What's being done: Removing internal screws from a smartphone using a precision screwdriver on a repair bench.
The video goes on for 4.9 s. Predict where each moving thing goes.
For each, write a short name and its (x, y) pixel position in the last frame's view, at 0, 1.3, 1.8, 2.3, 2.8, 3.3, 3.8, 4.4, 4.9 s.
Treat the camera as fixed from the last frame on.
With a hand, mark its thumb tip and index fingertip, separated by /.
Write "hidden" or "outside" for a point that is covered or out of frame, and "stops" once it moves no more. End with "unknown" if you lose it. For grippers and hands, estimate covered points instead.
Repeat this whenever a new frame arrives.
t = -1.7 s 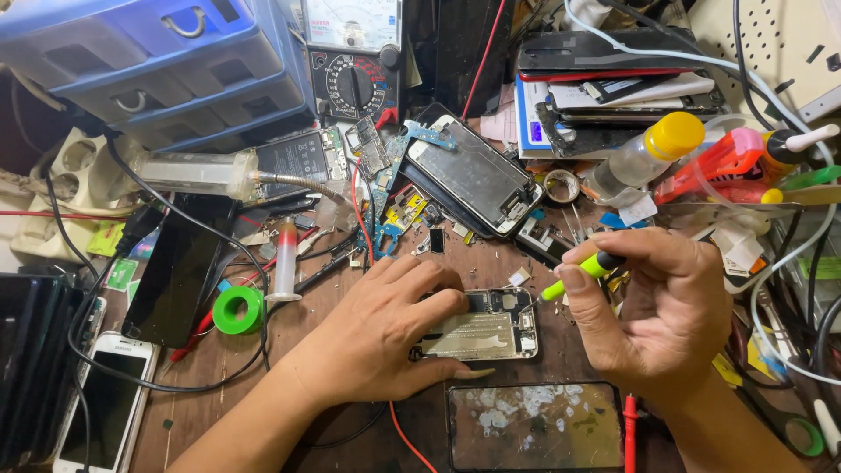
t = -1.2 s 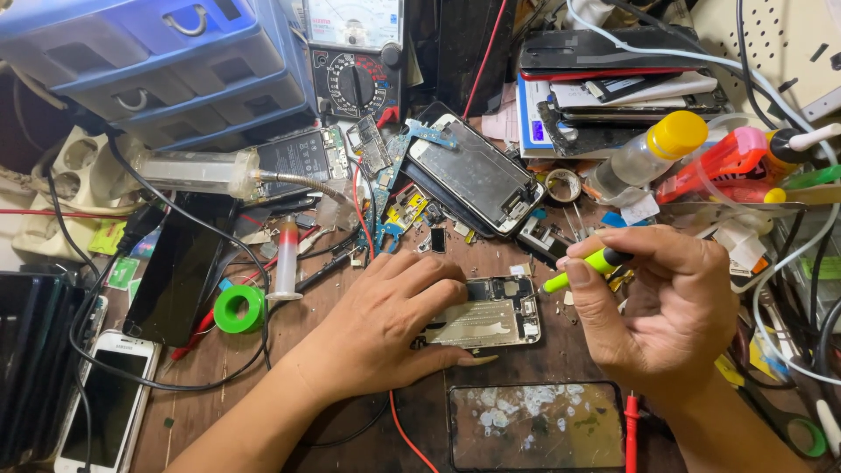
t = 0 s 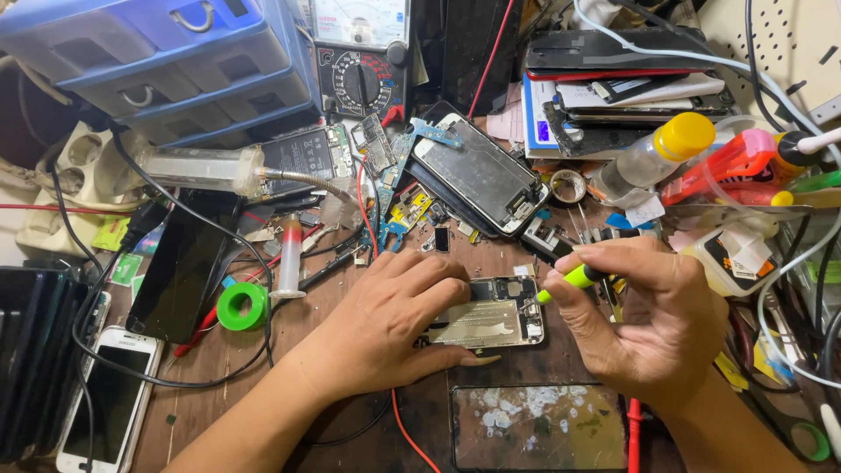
green precision screwdriver: (570, 282) (558, 288) (555, 287) (551, 283) (543, 295) (544, 291) (546, 292) (549, 288) (550, 280)
right hand: (555, 287)/(592, 252) (562, 319)/(553, 277) (573, 290)/(552, 264) (572, 295)/(549, 265) (559, 298)/(545, 279) (559, 315)/(542, 273) (558, 292)/(548, 273) (550, 306)/(549, 267) (565, 281)/(550, 252)

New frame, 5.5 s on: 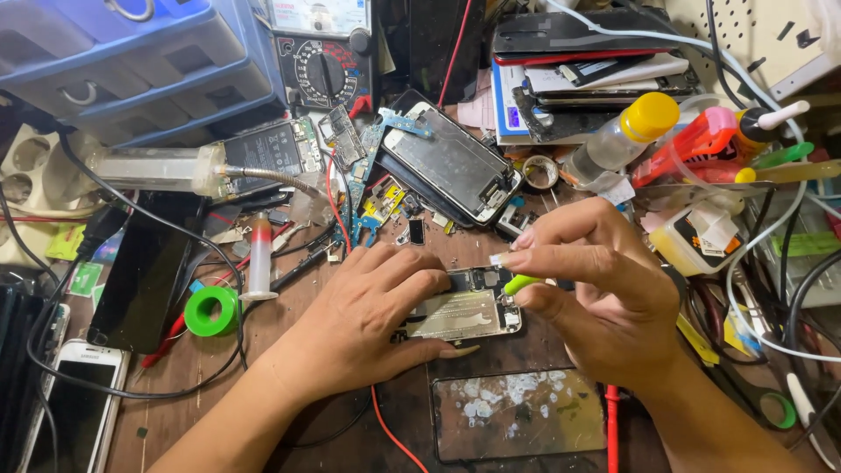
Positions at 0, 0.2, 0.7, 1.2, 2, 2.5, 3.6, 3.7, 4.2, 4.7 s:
green precision screwdriver: (522, 282) (522, 275) (517, 281) (519, 273) (571, 233) (537, 232) (527, 232) (532, 231) (570, 227) (582, 262)
opened smartphone chassis: (459, 305) (459, 305) (458, 305) (459, 305) (455, 315) (453, 321) (454, 321) (454, 323) (453, 322) (445, 318)
left hand: (463, 350)/(446, 291) (461, 350)/(444, 289) (461, 351)/(446, 290) (460, 350)/(446, 291) (456, 355)/(447, 297) (451, 341)/(430, 287) (455, 361)/(440, 295) (455, 363)/(440, 294) (455, 359)/(436, 291) (442, 362)/(435, 298)
right hand: (523, 296)/(517, 262) (534, 275)/(516, 250) (520, 287)/(516, 263) (531, 282)/(515, 244) (559, 239)/(600, 195) (524, 232)/(567, 204) (523, 230)/(562, 202) (528, 227)/(569, 201) (567, 220)/(626, 186) (572, 264)/(612, 217)

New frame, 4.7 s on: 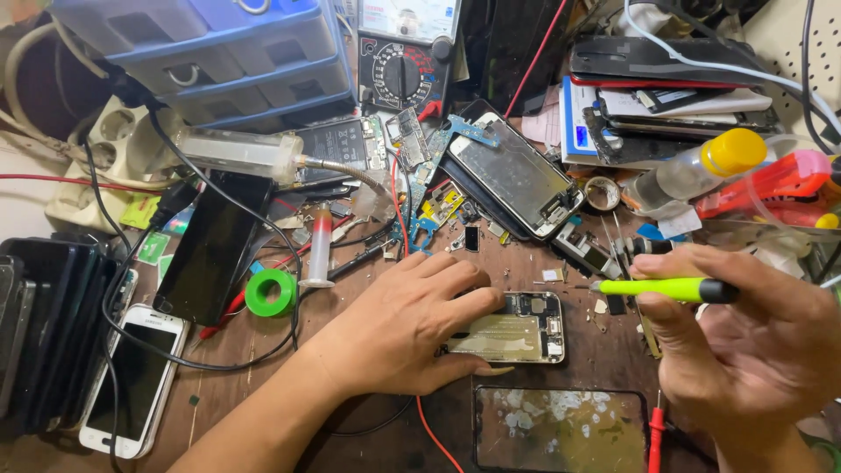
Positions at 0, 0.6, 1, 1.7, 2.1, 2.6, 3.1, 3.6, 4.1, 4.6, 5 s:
green precision screwdriver: (650, 289) (679, 289) (678, 250) (689, 333) (676, 298) (701, 288) (696, 279) (583, 384) (602, 379) stops
metal tweezers: (618, 256) (618, 256) (618, 256) (618, 256) (618, 256) (618, 256) (618, 256) (618, 256) (627, 270) (673, 267) (685, 295)
right hand: (640, 289)/(687, 249) (687, 301)/(734, 268) (673, 255)/(722, 219) (697, 348)/(711, 315) (693, 302)/(707, 272) (675, 292)/(703, 256) (674, 300)/(701, 256) (574, 400)/(586, 377) (622, 306)/(646, 274) (687, 304)/(648, 295) (643, 314)/(670, 300)

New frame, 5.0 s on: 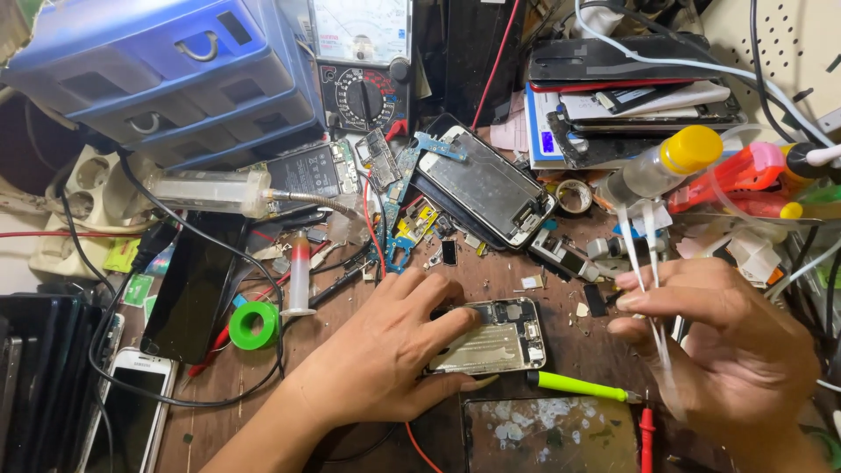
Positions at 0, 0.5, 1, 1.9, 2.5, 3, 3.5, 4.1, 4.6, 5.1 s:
metal tweezers: (650, 302) (634, 325) (650, 337) (648, 345) (646, 339) (643, 307) (654, 296) (640, 322) (631, 321) (626, 322)
left hand: (480, 380)/(470, 328) (471, 380)/(473, 321) (472, 378)/(466, 316) (472, 370)/(466, 311) (477, 373)/(473, 322) (479, 376)/(473, 321) (476, 373)/(470, 317) (478, 372)/(471, 318) (478, 373)/(474, 311) (480, 378)/(469, 317)
right hand: (615, 321)/(639, 306) (610, 314)/(585, 288) (610, 334)/(603, 309) (611, 339)/(602, 317) (608, 325)/(598, 317) (606, 302)/(592, 302) (627, 288)/(610, 281) (607, 312)/(593, 304) (599, 316)/(583, 308) (595, 316)/(581, 308)

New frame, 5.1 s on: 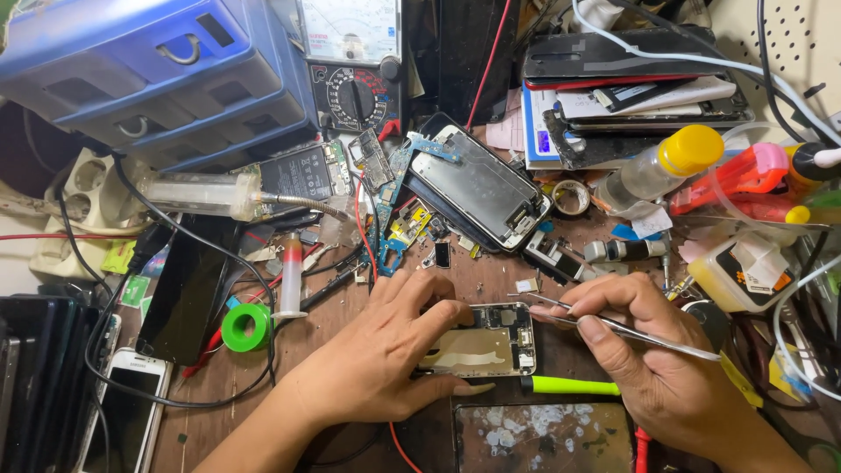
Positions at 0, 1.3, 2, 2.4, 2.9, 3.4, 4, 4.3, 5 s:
metal tweezers: (622, 330) (593, 395) (579, 391) (583, 370) (588, 359) (587, 362) (602, 390) (589, 389) (551, 402)
left hand: (470, 385)/(460, 322) (480, 391)/(459, 337) (481, 389)/(455, 341) (482, 389)/(461, 335) stops
right hand: (590, 323)/(575, 314) (558, 382)/(539, 355) (545, 378)/(524, 354) (548, 362)/(528, 344) (554, 357)/(535, 337) (553, 360)/(531, 340) (565, 373)/(545, 347) (554, 376)/(536, 353) (541, 399)/(511, 364)

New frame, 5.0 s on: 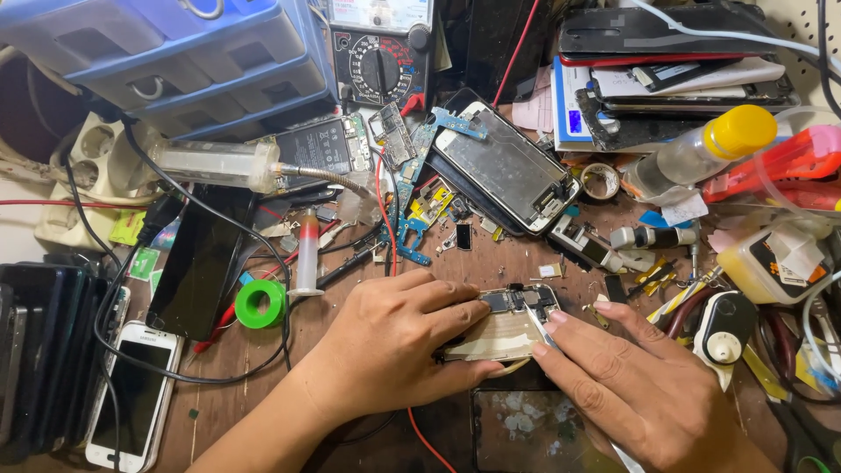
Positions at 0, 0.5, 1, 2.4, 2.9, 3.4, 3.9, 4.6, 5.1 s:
green precision screwdriver: (573, 379) (573, 379) (573, 379) (573, 379) (573, 379) (573, 379) (573, 379) (573, 379) (644, 369)
metal tweezers: (581, 389) (582, 391) (583, 384) (599, 377) (602, 374) (579, 402) (635, 273) (638, 255) (638, 255)
right hand: (571, 385)/(539, 349) (557, 378)/(535, 341) (544, 359)/(528, 322) (580, 351)/(533, 318) (563, 349)/(537, 319) (567, 411)/(533, 382) (631, 281)/(654, 286) (582, 403)/(590, 347) (657, 386)/(630, 356)

